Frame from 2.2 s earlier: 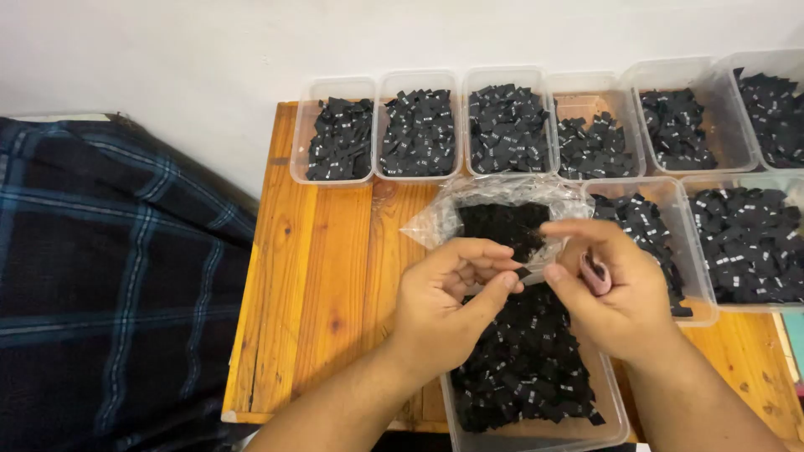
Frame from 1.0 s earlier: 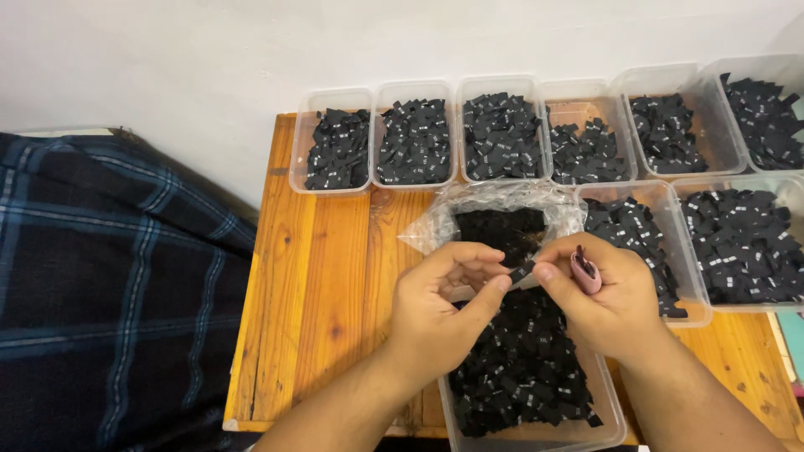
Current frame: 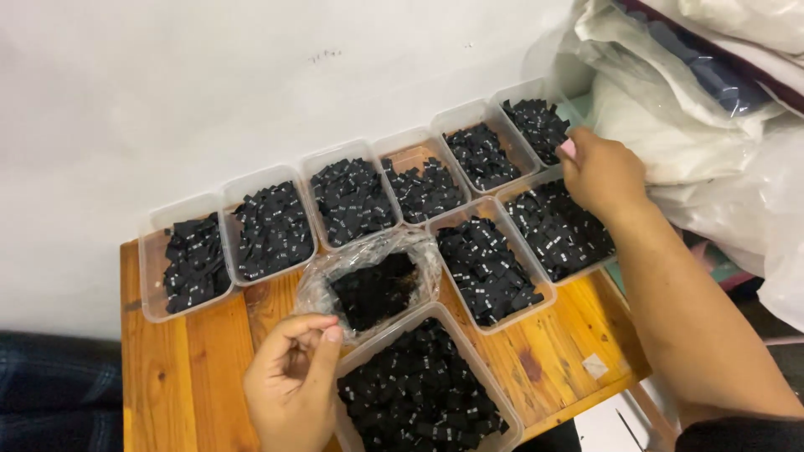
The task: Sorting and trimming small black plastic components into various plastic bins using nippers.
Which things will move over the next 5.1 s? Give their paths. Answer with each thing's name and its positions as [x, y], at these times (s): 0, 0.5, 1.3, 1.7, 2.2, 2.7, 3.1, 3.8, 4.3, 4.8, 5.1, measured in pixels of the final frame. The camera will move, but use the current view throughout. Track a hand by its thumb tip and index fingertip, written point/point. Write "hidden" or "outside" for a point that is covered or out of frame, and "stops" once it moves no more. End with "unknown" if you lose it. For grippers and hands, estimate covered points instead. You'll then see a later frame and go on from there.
pink-handled nippers: [568, 148] [530, 144] [400, 375] [397, 386] [392, 386] [418, 336] [426, 322] [430, 314] [435, 305] stops
small black label: hidden hidden hidden hidden hidden [385, 356] [384, 339] [374, 327] [383, 327] stops
large clear plastic bin of black labels: [422, 393] [422, 393] [422, 393] [422, 393] [422, 393] [420, 406] [413, 405] [403, 408] stops
left hand: [334, 329]/[333, 322] [341, 316]/[339, 303] [286, 315]/[283, 303] [288, 318]/[281, 304] [298, 319]/[292, 307] [338, 383]/[356, 357] [351, 352]/[357, 322] [370, 340]/[358, 318] [376, 338]/[374, 337] [374, 341]/[370, 344] [377, 341]/[377, 341]
right hand: [562, 153]/[574, 151] [529, 156]/[530, 145] [416, 377]/[394, 363] [402, 390]/[381, 382] [400, 381]/[393, 375] [392, 352]/[396, 355] [395, 338]/[394, 336] [394, 325]/[393, 326] [397, 322]/[392, 317] [400, 320]/[399, 321] [396, 327]/[394, 322]

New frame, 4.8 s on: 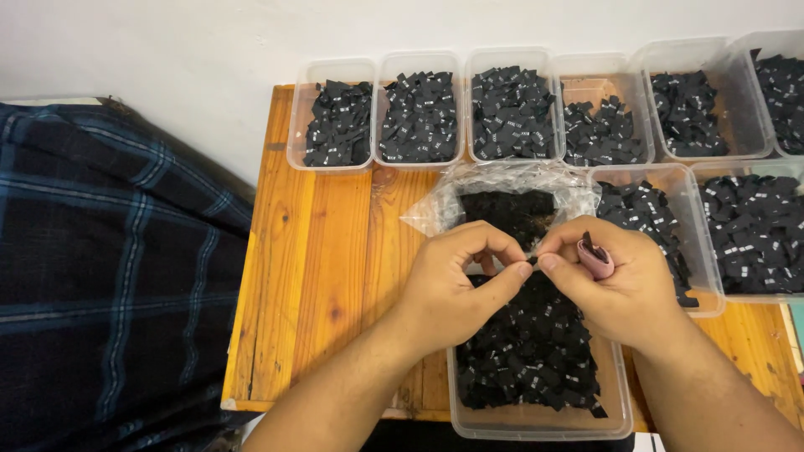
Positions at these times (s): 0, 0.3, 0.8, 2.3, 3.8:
pink-handled nippers: [594, 256] [592, 256] [595, 250] [542, 258] [553, 253]
small black label: [531, 260] [531, 258] [531, 254] [512, 246] [508, 238]
left hand: [526, 266]/[524, 268] [531, 268]/[531, 268] [523, 262]/[521, 262] [503, 244]/[505, 244] [502, 242]/[511, 226]
right hand: [546, 258]/[544, 258] [539, 263]/[538, 257] [546, 248]/[544, 251] [532, 261]/[527, 259] [548, 260]/[524, 230]

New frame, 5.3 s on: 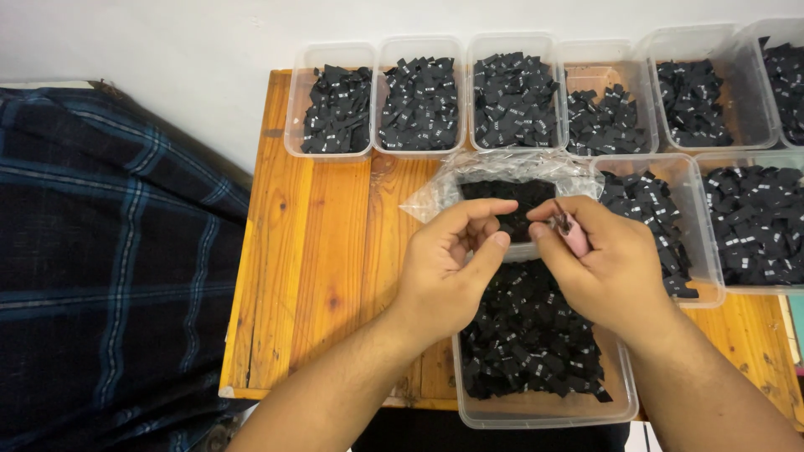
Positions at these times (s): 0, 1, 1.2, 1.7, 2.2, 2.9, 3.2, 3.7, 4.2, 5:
pink-handled nippers: [569, 232] [570, 236] [573, 240] [572, 243] [575, 240] [542, 238] [533, 240] stops
left hand: [504, 235]/[516, 208] [511, 237]/[513, 233] [514, 243]/[511, 236] [517, 242]/[517, 232] [520, 245]/[522, 235] [505, 233]/[511, 226] [498, 227]/[506, 225] [506, 234]/[512, 227] [507, 232]/[512, 229] [513, 240]/[519, 240]
right hand: [540, 229]/[537, 219] [538, 236]/[531, 225] [536, 243]/[529, 231] [533, 242]/[530, 243] [536, 239]/[535, 244] [540, 245]/[527, 249] [532, 252]/[535, 258] [531, 251]/[538, 264] [533, 248]/[535, 263] [530, 250]/[542, 268]

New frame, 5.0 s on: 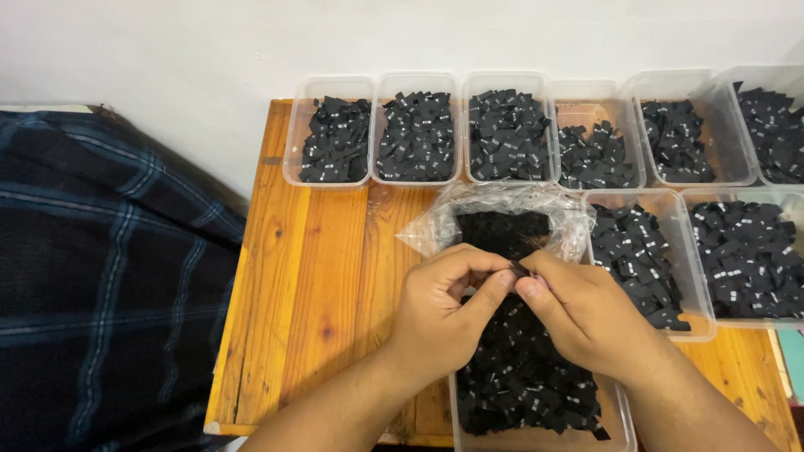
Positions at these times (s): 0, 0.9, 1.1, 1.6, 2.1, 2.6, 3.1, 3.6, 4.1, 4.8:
pink-handled nippers: [529, 275] [543, 266] [542, 267] [548, 269] [565, 265] [586, 268] [735, 194] [735, 174] [683, 217] [510, 339]
small black label: [516, 269] [498, 251] [499, 252] [504, 254] [519, 266] [537, 262] hidden hidden hidden hidden
left hand: [509, 275]/[515, 274] [494, 260]/[498, 234] [494, 262]/[500, 236] [498, 264]/[501, 234] [508, 275]/[515, 253] [503, 274]/[514, 265] [493, 264]/[502, 263] [500, 271]/[511, 268] [492, 259]/[500, 256] [476, 246]/[486, 242]
right hand: [525, 283]/[537, 300] [530, 275]/[546, 244] [527, 277]/[536, 245] [520, 283]/[525, 233] [535, 267]/[535, 264] [553, 268]/[551, 270] [699, 189]/[704, 183] [711, 172]/[709, 182] [649, 213]/[628, 211] [513, 350]/[501, 327]

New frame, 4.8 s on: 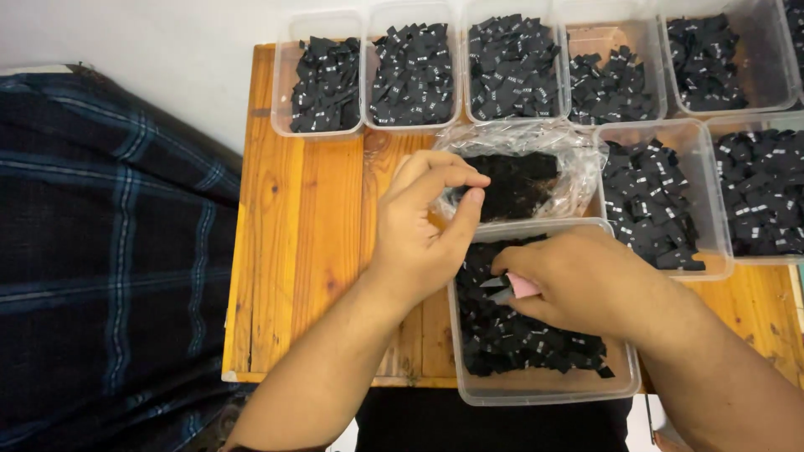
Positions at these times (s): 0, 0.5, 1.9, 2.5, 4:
pink-handled nippers: [515, 286] [516, 275] [619, 257] [617, 264] [611, 238]
left hand: [475, 189]/[485, 184] [474, 189]/[481, 186] [530, 260]/[532, 254] [537, 276]/[533, 257] [515, 242]/[505, 223]
right hand: [518, 296]/[506, 274] [516, 291]/[521, 271] [536, 264]/[540, 253] [536, 275]/[539, 261] [549, 240]/[542, 212]

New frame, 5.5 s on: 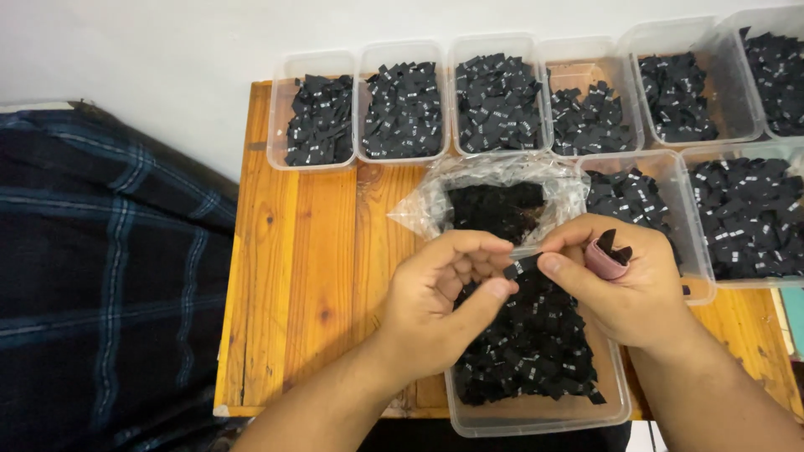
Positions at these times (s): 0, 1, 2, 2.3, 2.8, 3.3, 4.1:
pink-handled nippers: [607, 256] [586, 271] [585, 277] [569, 267] [522, 274] stops
small black label: [528, 264] [520, 270] [519, 274] [509, 265] [495, 259] [507, 269] [510, 270]
left hand: [506, 284]/[512, 250] [510, 282]/[505, 269] [513, 283]/[512, 273] [498, 271]/[502, 264] [488, 261]/[489, 257] [500, 273]/[503, 273] [501, 275]/[505, 274]
right hand: [544, 257]/[543, 257] [535, 271]/[524, 259] [532, 276]/[531, 278] [540, 280]/[519, 259] [520, 288]/[513, 289] [521, 288]/[533, 299] [522, 286]/[531, 296]

